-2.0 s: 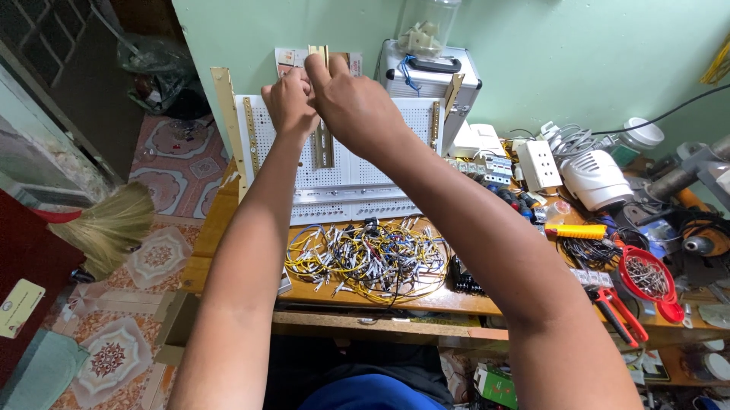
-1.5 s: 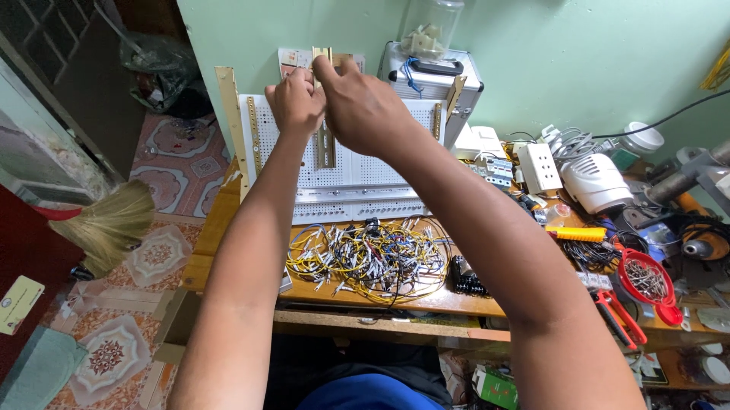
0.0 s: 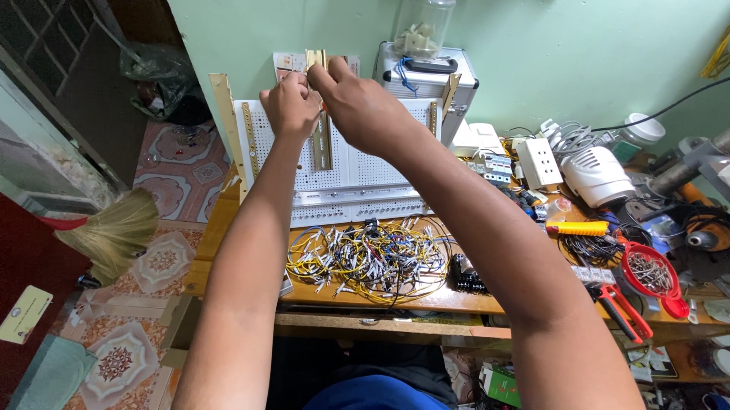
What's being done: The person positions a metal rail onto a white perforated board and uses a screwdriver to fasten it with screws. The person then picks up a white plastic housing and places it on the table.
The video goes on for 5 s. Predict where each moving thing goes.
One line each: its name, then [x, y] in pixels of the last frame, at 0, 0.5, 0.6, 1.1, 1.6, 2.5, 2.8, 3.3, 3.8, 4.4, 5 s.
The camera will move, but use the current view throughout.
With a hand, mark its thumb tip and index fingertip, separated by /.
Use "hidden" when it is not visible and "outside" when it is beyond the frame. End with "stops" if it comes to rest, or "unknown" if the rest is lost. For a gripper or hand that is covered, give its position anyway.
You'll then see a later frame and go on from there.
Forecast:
gold metal rail: [319, 113] [318, 113] [317, 113] [318, 130] [317, 112] stops
right hand: [338, 100]/[322, 88] [328, 97]/[324, 83] [329, 100]/[315, 81] [326, 104]/[298, 79] [343, 84]/[328, 80] [332, 94]/[339, 81] [328, 97]/[353, 81] [314, 92]/[335, 83] [321, 92]/[337, 82] [310, 94]/[334, 84] [318, 96]/[343, 85]

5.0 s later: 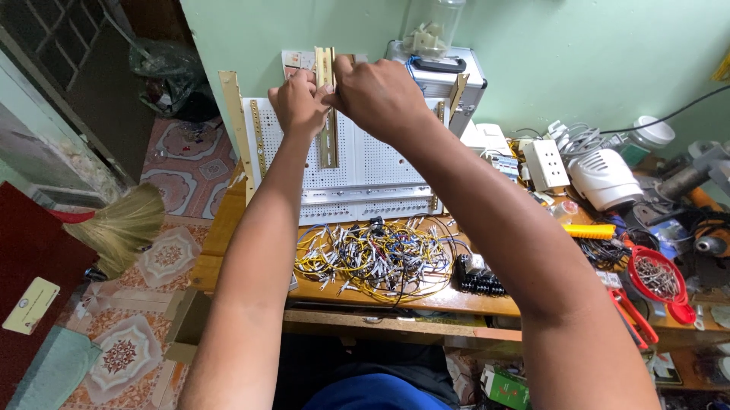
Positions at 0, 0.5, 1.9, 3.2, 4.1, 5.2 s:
right hand: [328, 93]/[353, 82] [320, 93]/[359, 86] [334, 87]/[344, 83] [307, 91]/[354, 91] [339, 90]/[339, 82] [329, 99]/[331, 75]

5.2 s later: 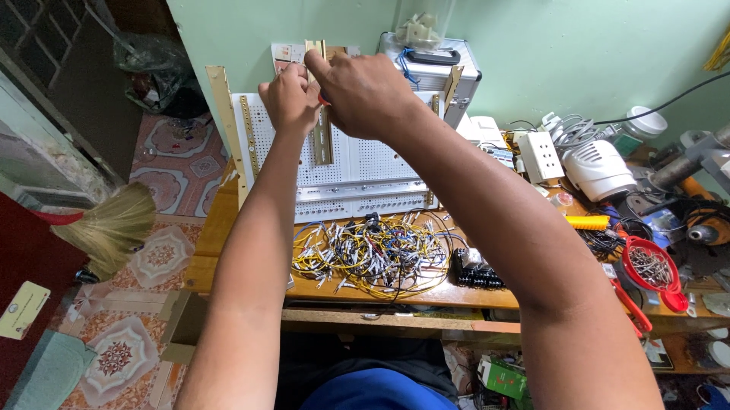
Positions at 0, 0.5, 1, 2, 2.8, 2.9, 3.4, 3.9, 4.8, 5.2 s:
orange and blue screwdriver: [324, 101] hidden hidden [330, 93] [539, 283] [540, 291] [527, 286] [524, 292] [520, 296] [515, 295]
left hand: [312, 80]/[310, 84] [316, 81]/[310, 82] [321, 79]/[311, 80] [323, 76]/[310, 79] [325, 73]/[308, 67] [324, 73]/[308, 64] [335, 150]/[325, 75] [449, 193]/[455, 183] [472, 214]/[466, 209] [442, 276]/[449, 271]
right hand: [321, 94]/[323, 70] [323, 88]/[335, 81] [319, 88]/[342, 81] [320, 96]/[350, 92] [575, 288]/[554, 292] [577, 293]/[555, 297] [564, 284]/[546, 291] [562, 286]/[542, 291] [557, 290]/[541, 294] [560, 301]/[540, 301]

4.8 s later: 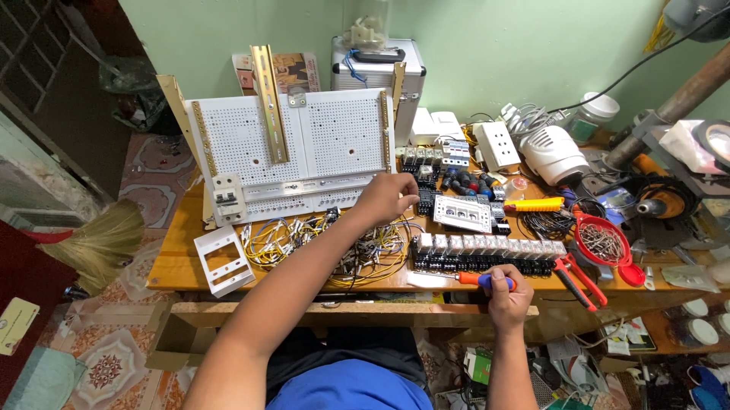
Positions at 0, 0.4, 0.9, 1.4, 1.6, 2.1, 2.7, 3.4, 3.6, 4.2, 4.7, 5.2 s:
orange and blue screwdriver: [467, 278] [455, 276] [430, 284] [423, 287] [420, 286] [399, 284] [421, 243] [312, 162] [300, 159] [297, 158] [295, 156] [282, 167]
small screw: hidden hidden [362, 271] [359, 273] [356, 273] [335, 260] [307, 215] [273, 158] [268, 159] [270, 160] [267, 160] [282, 159]
left hand: [415, 202]/[411, 198] [373, 258]/[381, 254] [355, 265]/[364, 265] [355, 268]/[365, 269] [353, 267]/[363, 270] [334, 258]/[346, 258] [307, 214]/[307, 210] [289, 153]/[261, 134] [290, 153]/[265, 139] [287, 158]/[264, 141] [289, 164]/[268, 153] [289, 165]/[270, 154]
right hand: [498, 269]/[486, 275] [493, 277]/[480, 280] [466, 287]/[457, 283] [456, 290]/[452, 285] [452, 292]/[449, 286] [412, 301]/[424, 282] [434, 261]/[447, 248] [322, 169]/[326, 155] [310, 163]/[312, 149] [304, 164]/[307, 148] [302, 163]/[304, 148] [293, 174]/[289, 165]

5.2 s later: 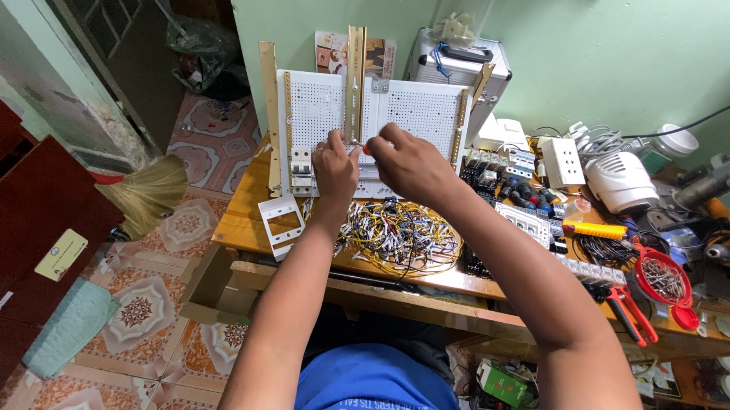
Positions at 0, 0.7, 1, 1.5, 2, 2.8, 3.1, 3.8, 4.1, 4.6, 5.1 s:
right hand: [376, 158]/[374, 148] [360, 151]/[357, 143] [357, 145]/[364, 141] [366, 143]/[375, 139] [357, 147]/[362, 141] [356, 144]/[371, 141] [353, 151]/[361, 144] [366, 152]/[379, 143] [360, 144]/[381, 140] [365, 151]/[377, 142] [362, 149]/[371, 141]

